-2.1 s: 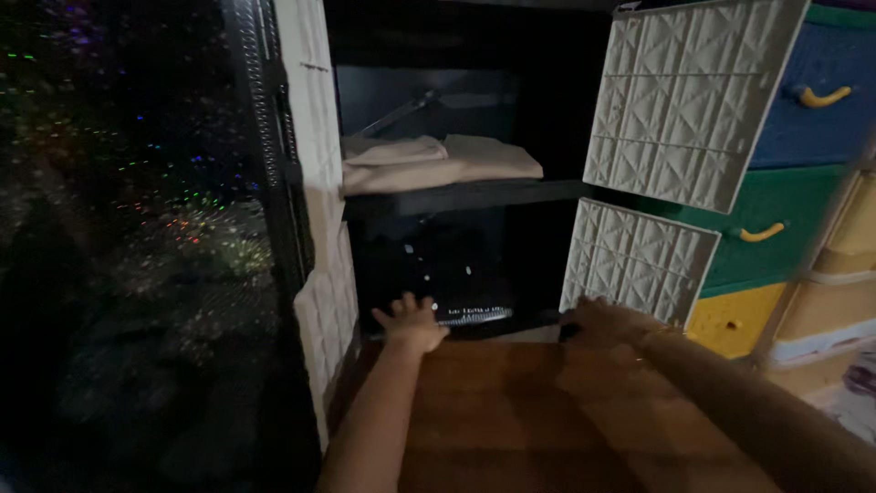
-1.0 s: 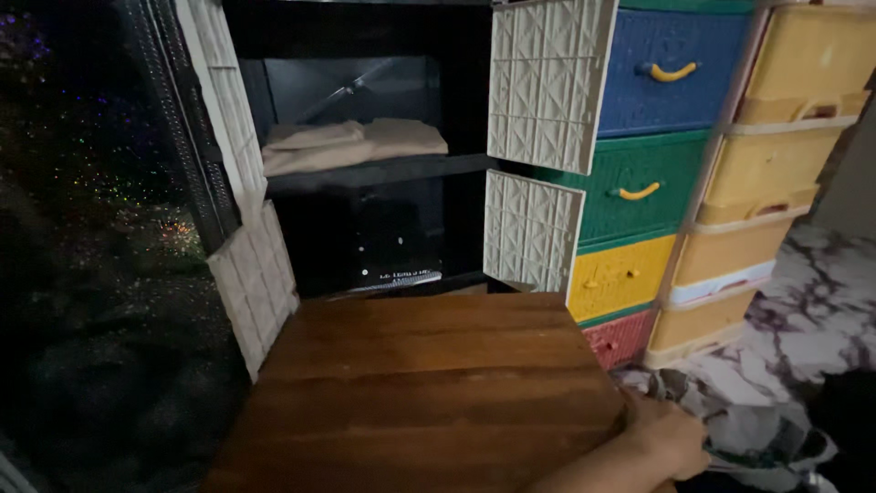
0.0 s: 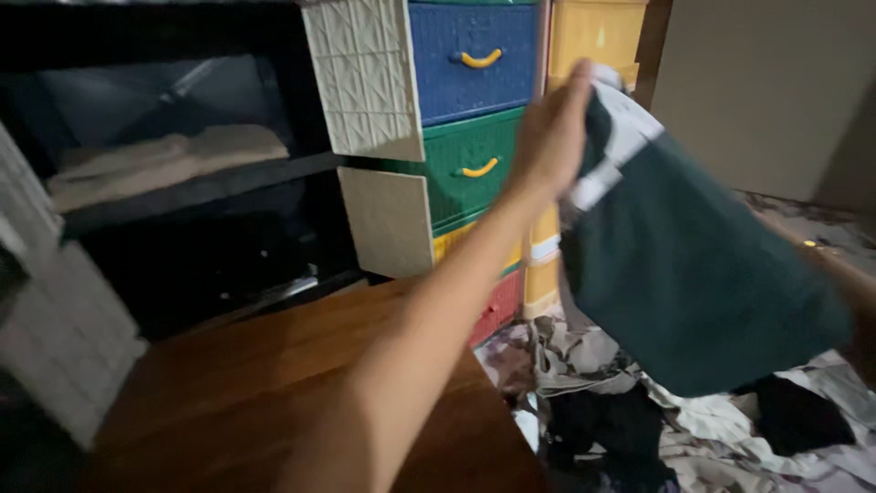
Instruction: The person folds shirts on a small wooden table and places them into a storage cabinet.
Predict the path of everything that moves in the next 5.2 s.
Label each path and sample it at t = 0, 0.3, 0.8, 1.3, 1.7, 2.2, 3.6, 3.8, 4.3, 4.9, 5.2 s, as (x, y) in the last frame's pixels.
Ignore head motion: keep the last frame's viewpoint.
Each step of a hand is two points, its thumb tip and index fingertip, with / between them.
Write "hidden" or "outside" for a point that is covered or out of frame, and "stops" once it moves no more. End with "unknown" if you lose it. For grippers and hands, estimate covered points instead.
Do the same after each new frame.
dark green T-shirt with white and orange print: (677, 253) (508, 202) (461, 235) (375, 160) (500, 210) (409, 194) (334, 445) (325, 440) (306, 448) (296, 468) (308, 455)
left hand: (586, 72)/(595, 94) (443, 105)/(436, 110) (374, 88)/(371, 47) (375, 121)/(373, 79) (444, 34)/outside (209, 22)/outside (297, 371)/(264, 348) (283, 361)/(263, 336) (315, 391)/(308, 378) outside outside
right hand: (640, 173)/(637, 170) (613, 51)/(605, 60) (438, 50)/(400, 66) (412, 168)/(403, 174) outside (553, 111)/(556, 123) (354, 392)/(370, 344) (354, 382)/(365, 339) (392, 387)/(389, 364) (528, 477)/(497, 440) (570, 413)/(549, 386)

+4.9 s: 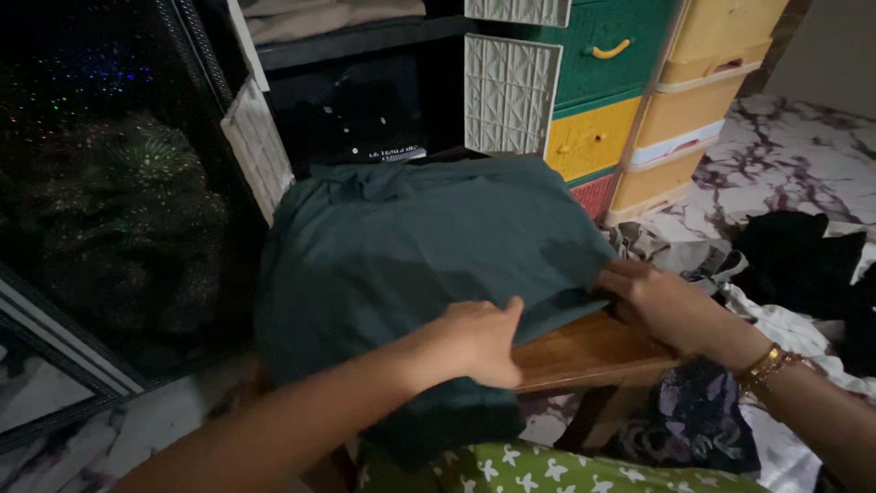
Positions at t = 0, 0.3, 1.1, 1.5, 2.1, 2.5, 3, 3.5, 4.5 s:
dark green T-shirt with white and orange print: (424, 267) (432, 262) (447, 229) (444, 245) (440, 256) (436, 253) (417, 262) (426, 252) (430, 248)
left hand: (502, 368)/(508, 300) (436, 360)/(490, 313) (317, 208)/(319, 226) (299, 282)/(287, 276) (326, 253)/(292, 260) (298, 230)/(288, 214) (317, 257)/(317, 237) (314, 249)/(290, 215) (257, 279)/(248, 287)
right hand: (619, 310)/(594, 280) (664, 275)/(648, 250) (709, 205)/(698, 203) (694, 216)/(684, 213) (678, 252)/(665, 252) (665, 258)/(655, 251) (445, 221)/(437, 213) (391, 233)/(393, 201) (356, 301)/(344, 256)

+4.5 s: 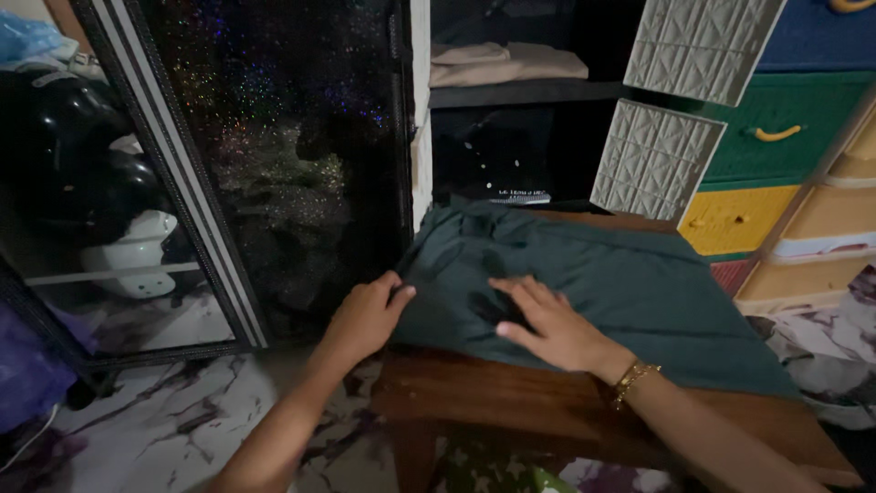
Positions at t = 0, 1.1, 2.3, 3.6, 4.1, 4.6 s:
dark green T-shirt with white and orange print: (575, 301) (559, 303) (564, 325) (542, 326) stops
left hand: (411, 291)/(397, 296) (622, 335)/(613, 302) (467, 239)/(468, 221) (464, 234)/(429, 204) (421, 220)/(418, 223) (464, 222)/(434, 229)
right hand: (497, 334)/(490, 289) (753, 340)/(745, 327) (521, 263)/(517, 237) (611, 274)/(604, 255) (623, 268)/(623, 262) (651, 256)/(654, 258)

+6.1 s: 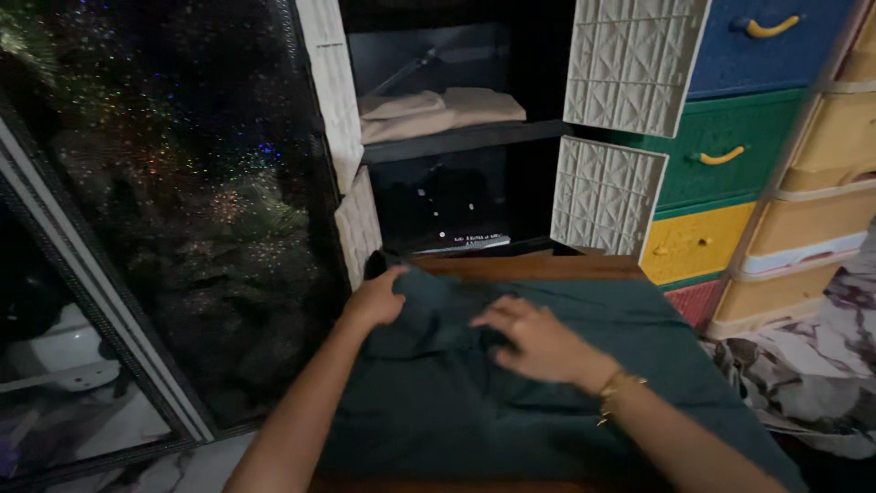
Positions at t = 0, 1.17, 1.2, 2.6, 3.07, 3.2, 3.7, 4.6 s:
dark green T-shirt with white and orange print: (520, 377) (517, 379) (517, 379) (513, 368) (530, 359) (534, 362) (528, 367) (523, 363)
left hand: (405, 302)/(399, 261) (383, 274)/(382, 276) (383, 274)/(381, 274) (413, 260)/(398, 234) (413, 272)/(414, 257) (412, 274)/(412, 259) (442, 277)/(432, 268) (441, 312)/(430, 290)
right hand: (500, 355)/(478, 323) (577, 285)/(577, 271) (574, 286)/(575, 272) (585, 293)/(596, 267) (491, 339)/(482, 323) (492, 328)/(483, 313) (489, 374)/(477, 341) (605, 298)/(596, 283)

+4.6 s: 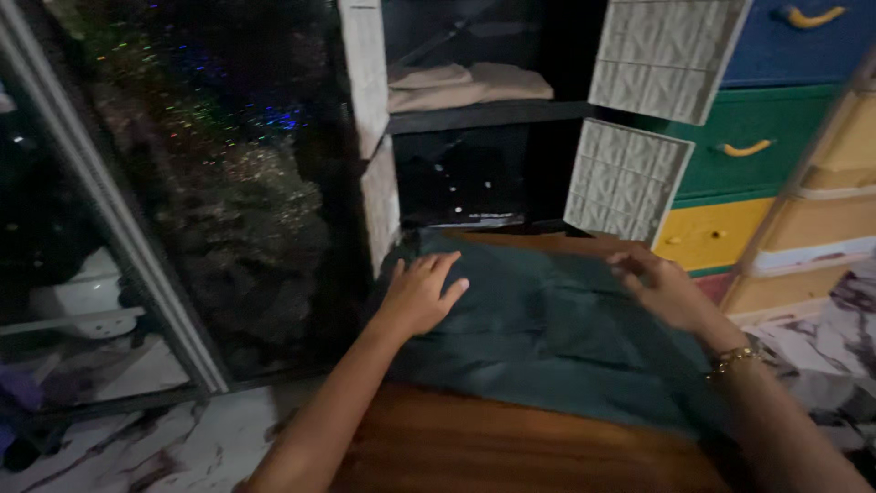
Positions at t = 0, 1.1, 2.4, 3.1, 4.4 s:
dark green T-shirt with white and orange print: (541, 336) (538, 355) (582, 315) (580, 316) (574, 389)
left hand: (463, 281)/(451, 259) (398, 346)/(378, 310) (539, 279)/(537, 254) (509, 302)/(485, 271) (469, 367)/(485, 371)
right hand: (626, 277)/(617, 262) (736, 350)/(744, 343) (639, 335)/(658, 302) (635, 436)/(646, 425) outside

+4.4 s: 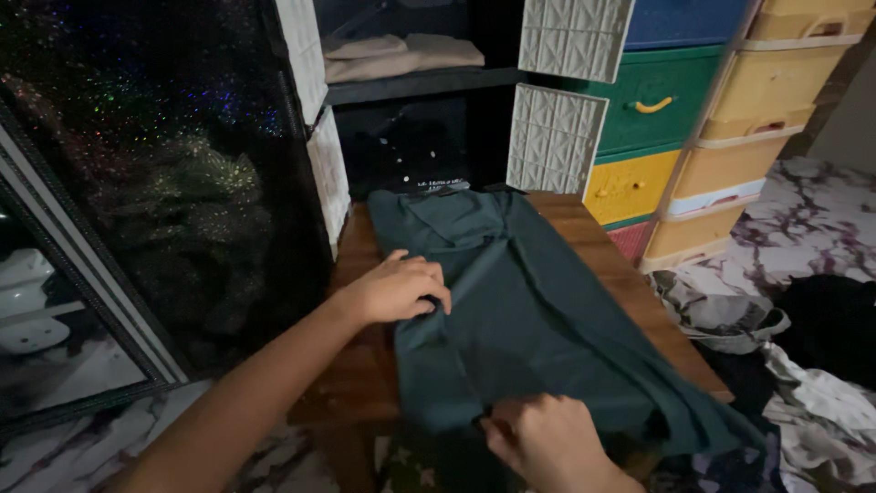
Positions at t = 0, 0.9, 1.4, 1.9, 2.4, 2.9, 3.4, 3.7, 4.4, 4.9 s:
dark green T-shirt with white and orange print: (520, 322) (533, 320) (534, 315) (484, 305) (487, 308) (493, 316) (491, 306) (489, 312) (494, 319) (501, 300)
left hand: (427, 317)/(442, 318) (449, 322)/(456, 318) (410, 246)/(402, 231) (408, 213)/(404, 205) (464, 374)/(470, 369) (442, 399)/(451, 394) (462, 414)/(463, 405) (462, 429)/(480, 401) (426, 438)/(446, 412) (420, 411)/(467, 397)
right hand: (486, 434)/(508, 437) (539, 455)/(545, 455) (454, 411)/(454, 354) (544, 288)/(535, 267) (602, 389)/(607, 355) (577, 383)/(564, 374) (466, 422)/(483, 414) (476, 457)/(509, 466) (672, 423)/(622, 387) (646, 379)/(605, 328)

